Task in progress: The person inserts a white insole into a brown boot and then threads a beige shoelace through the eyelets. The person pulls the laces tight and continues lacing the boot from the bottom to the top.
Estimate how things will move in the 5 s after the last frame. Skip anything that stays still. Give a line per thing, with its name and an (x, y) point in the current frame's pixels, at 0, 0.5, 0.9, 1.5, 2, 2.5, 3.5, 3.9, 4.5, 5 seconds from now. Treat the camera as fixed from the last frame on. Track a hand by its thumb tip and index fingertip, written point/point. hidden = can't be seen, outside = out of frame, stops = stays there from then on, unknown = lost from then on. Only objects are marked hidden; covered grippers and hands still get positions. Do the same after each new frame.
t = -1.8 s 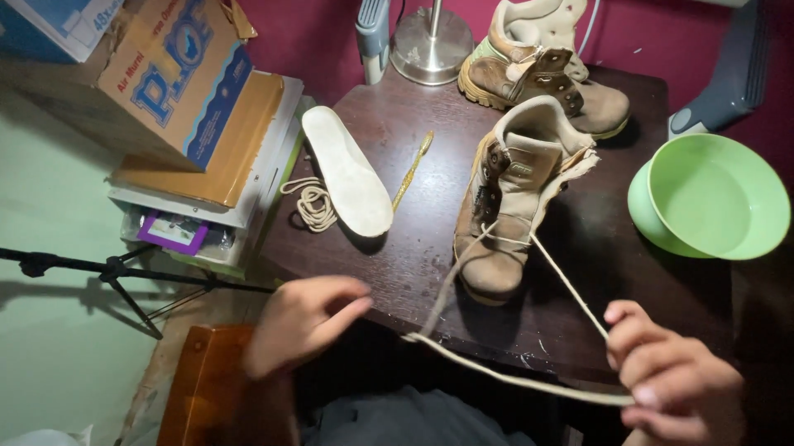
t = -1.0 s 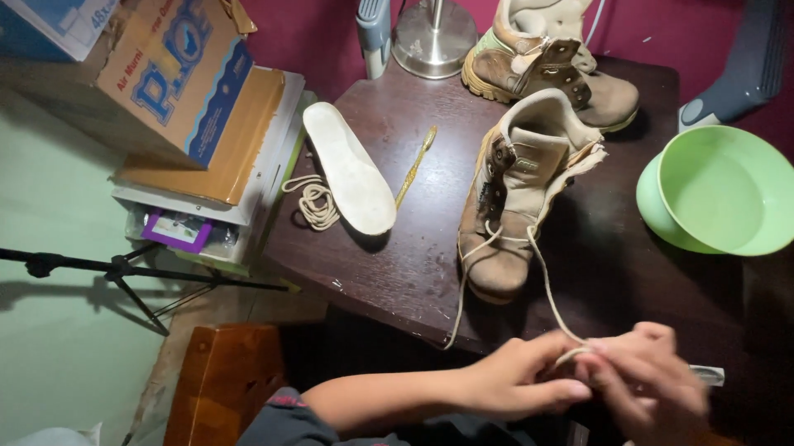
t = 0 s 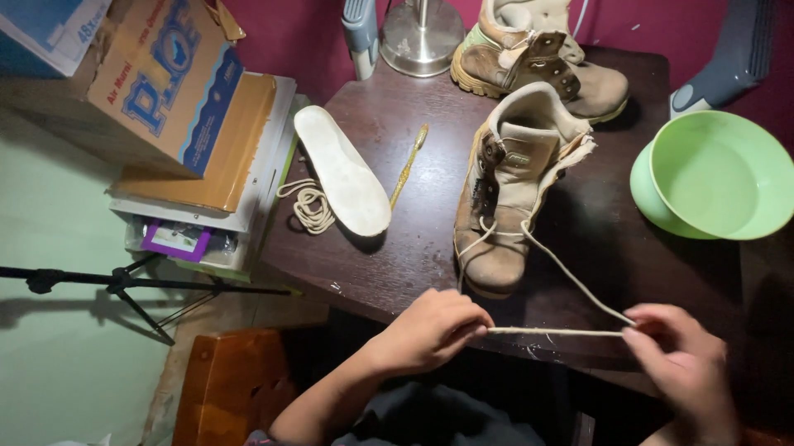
beige shoelace: (583, 325) (546, 291) (515, 239) (501, 210) (484, 216) (479, 223) (478, 223) (475, 225) (472, 226) (481, 228)
left hand: (485, 330)/(491, 331) (512, 293)/(521, 284) (507, 240)/(515, 240) (492, 208)/(478, 180) (483, 208)/(477, 193) (472, 204)/(478, 190) (473, 200)/(476, 193) (451, 197)/(453, 196) (442, 224)/(441, 205) (467, 209)/(460, 205)
right hand: (630, 336)/(630, 319) (544, 302)/(550, 264) (516, 248)/(511, 239) (512, 210)/(509, 205) (494, 206)/(493, 205) (493, 205)/(494, 203) (491, 210)/(490, 203) (492, 209)/(498, 211) (493, 215)/(497, 213) (495, 210)/(507, 215)

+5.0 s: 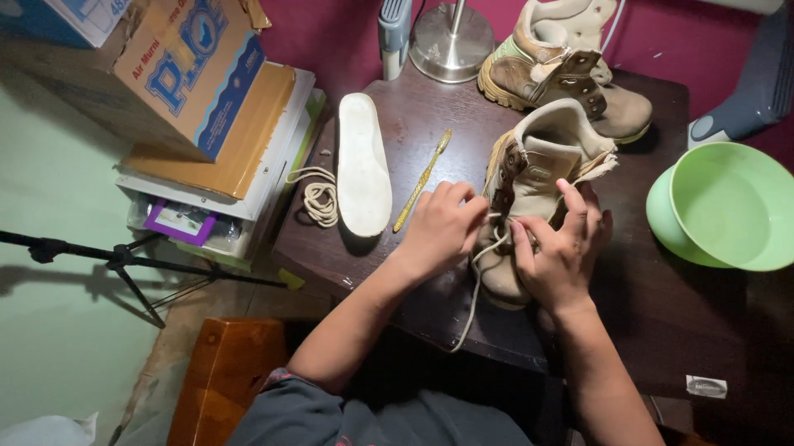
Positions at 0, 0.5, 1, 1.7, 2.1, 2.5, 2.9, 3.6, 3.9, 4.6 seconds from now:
beige shoelace: (498, 238) (487, 230) (508, 237) (491, 235) (489, 228) (478, 217) (497, 242) (484, 221) (495, 238) (513, 237)
left hand: (485, 218)/(479, 213) (417, 244)/(409, 245) (504, 221)/(493, 216) (471, 217)/(465, 216) (438, 201)/(435, 204) (390, 204)/(385, 186) (498, 211)/(488, 214) (400, 203)/(397, 197) (471, 241)/(485, 238) (533, 253)/(536, 248)
right hand: (514, 222)/(524, 228) (515, 228)/(522, 229) (516, 226)/(522, 228) (514, 231)/(523, 230) (519, 233)/(527, 235) (524, 236)/(527, 235) (515, 231)/(524, 234) (518, 233)/(527, 232) (512, 261)/(506, 243) (487, 301)/(546, 253)

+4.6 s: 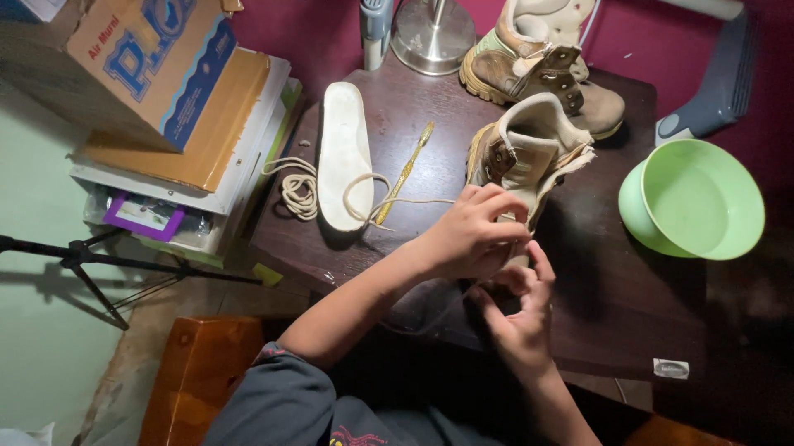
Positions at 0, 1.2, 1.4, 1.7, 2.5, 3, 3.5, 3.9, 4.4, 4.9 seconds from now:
beige shoelace: (502, 229) (512, 272) (483, 269) (465, 264) (437, 236) (425, 234) (421, 231) (421, 231) (421, 224) (527, 222)
left hand: (522, 245)/(525, 240) (515, 323)/(517, 323) (444, 288)/(446, 292) (413, 245)/(416, 242) (512, 233)/(512, 236) (514, 216)/(515, 221) (527, 219)/(521, 221) (518, 215)/(518, 222) (523, 217)/(516, 215) (518, 230)/(510, 222)
right hand: (476, 293)/(534, 245) (567, 353)/(558, 329) (569, 352)/(557, 338) (564, 322)/(549, 306) (533, 232)/(548, 228) (533, 221)/(545, 203) (535, 225)/(545, 204) (542, 219)/(544, 214) (549, 218)/(549, 218) (585, 219)/(583, 217)

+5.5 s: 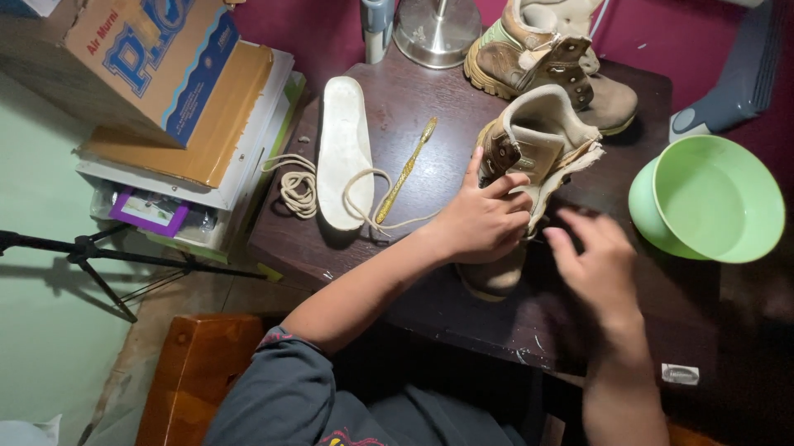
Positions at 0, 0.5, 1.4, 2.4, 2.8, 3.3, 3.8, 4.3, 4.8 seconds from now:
beige shoelace: (531, 225) (547, 223) (491, 233) (516, 235) (520, 235) (530, 231) (520, 231) (529, 232) (534, 228)
left hand: (523, 232)/(517, 220) (525, 229)/(514, 219) (478, 278)/(459, 266) (501, 210)/(511, 200) (501, 219)/(506, 207) (493, 220)/(503, 204) (507, 225)/(511, 203) (496, 219)/(505, 203) (497, 219)/(504, 203)
right hand: (562, 231)/(567, 214) (629, 237)/(626, 239) (547, 228)/(556, 215) (568, 226)/(569, 224) (590, 229)/(589, 232) (634, 261)/(628, 267) (549, 237)/(555, 229) (578, 247)/(578, 238) (610, 266)/(605, 258)

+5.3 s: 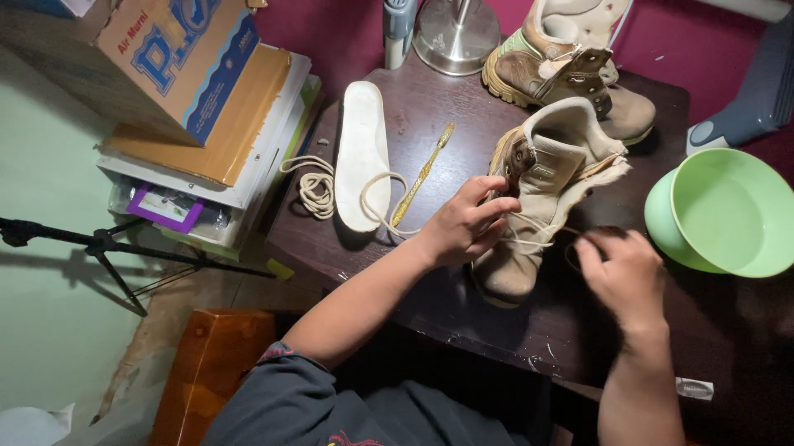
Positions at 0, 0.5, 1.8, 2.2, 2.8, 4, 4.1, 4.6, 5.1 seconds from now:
beige shoelace: (540, 232) (548, 232) (517, 271) (533, 266) (527, 240) (513, 225) (512, 227) (502, 214) (524, 235)
left hand: (504, 222)/(517, 205) (506, 223)/(519, 205) (499, 281)/(516, 271) (511, 277)/(542, 253) (515, 201)/(516, 188) (506, 188)/(507, 189) (500, 184)/(501, 186) (470, 173)/(476, 175) (507, 196)/(509, 189)
right hand: (583, 245)/(585, 234) (614, 259)/(615, 258) unknown

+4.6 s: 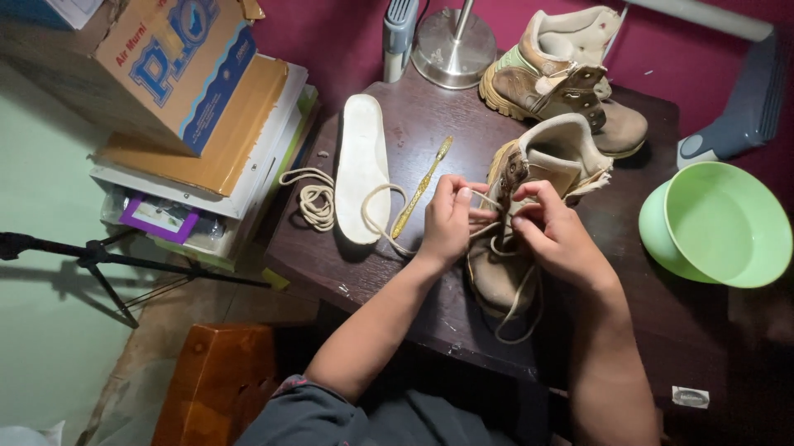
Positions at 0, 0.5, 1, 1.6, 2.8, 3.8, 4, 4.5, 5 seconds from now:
beige shoelace: (496, 229) (518, 250) (537, 253) (514, 253) (512, 250) (522, 228) (512, 230) (503, 230) (501, 225)
left hand: (464, 188)/(470, 190) (501, 211)/(503, 204) (491, 208)/(495, 204) (486, 208)/(491, 204) (485, 209)/(489, 207) (483, 209)/(487, 205) (484, 211)/(488, 207) (497, 208)/(499, 206) (483, 206)/(479, 206)
right hand: (518, 221)/(515, 198) (554, 274)/(561, 260) (597, 327)/(599, 313) (507, 320)/(531, 308) (609, 264)/(635, 250) (607, 255)/(642, 210) (567, 236)/(580, 218) (517, 223)/(518, 213) (530, 228)/(533, 223)

